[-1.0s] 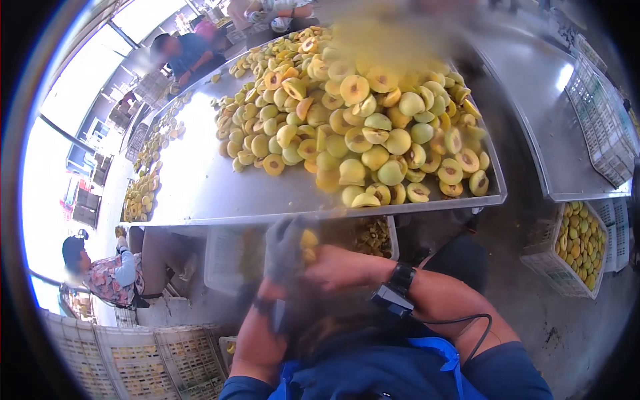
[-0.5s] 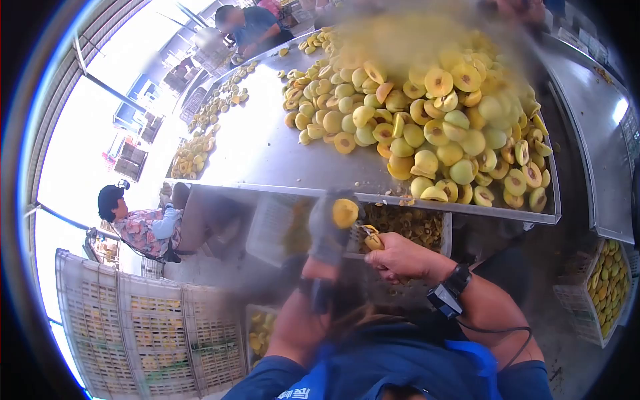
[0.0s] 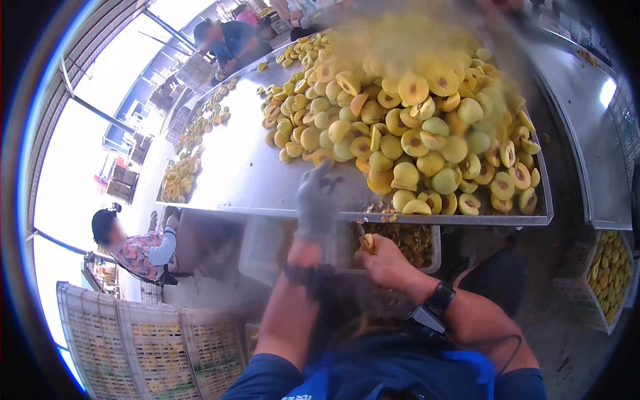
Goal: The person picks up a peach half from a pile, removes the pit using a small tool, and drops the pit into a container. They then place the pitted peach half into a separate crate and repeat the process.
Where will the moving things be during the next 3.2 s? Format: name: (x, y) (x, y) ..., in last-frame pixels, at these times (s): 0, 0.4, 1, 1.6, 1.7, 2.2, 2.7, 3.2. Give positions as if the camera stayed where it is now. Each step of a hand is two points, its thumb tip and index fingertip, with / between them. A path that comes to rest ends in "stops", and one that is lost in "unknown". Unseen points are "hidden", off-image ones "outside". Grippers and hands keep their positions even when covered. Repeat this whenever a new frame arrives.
small pitting tool with yellowish handle: (366, 241) (395, 214) (378, 224) (369, 233) (367, 235) (361, 247) (359, 250) (361, 253)
yellow peach half: hidden (381, 166) (356, 210) (360, 222) (359, 225) (355, 230) (354, 236) (354, 239)
left hand: (337, 183)/(326, 161) (388, 176)/(379, 157) (336, 205)/(348, 194) (348, 224)/(348, 213) (348, 225)/(348, 215) (345, 224)/(349, 215) (341, 224)/(349, 222) (335, 223)/(342, 220)
right hand: (359, 250)/(362, 251) (380, 221)/(386, 223) (372, 237)/(374, 229) (369, 251)/(370, 242) (372, 253)/(373, 244) (358, 266)/(356, 271) (359, 272)/(365, 277) (358, 269)/(354, 271)

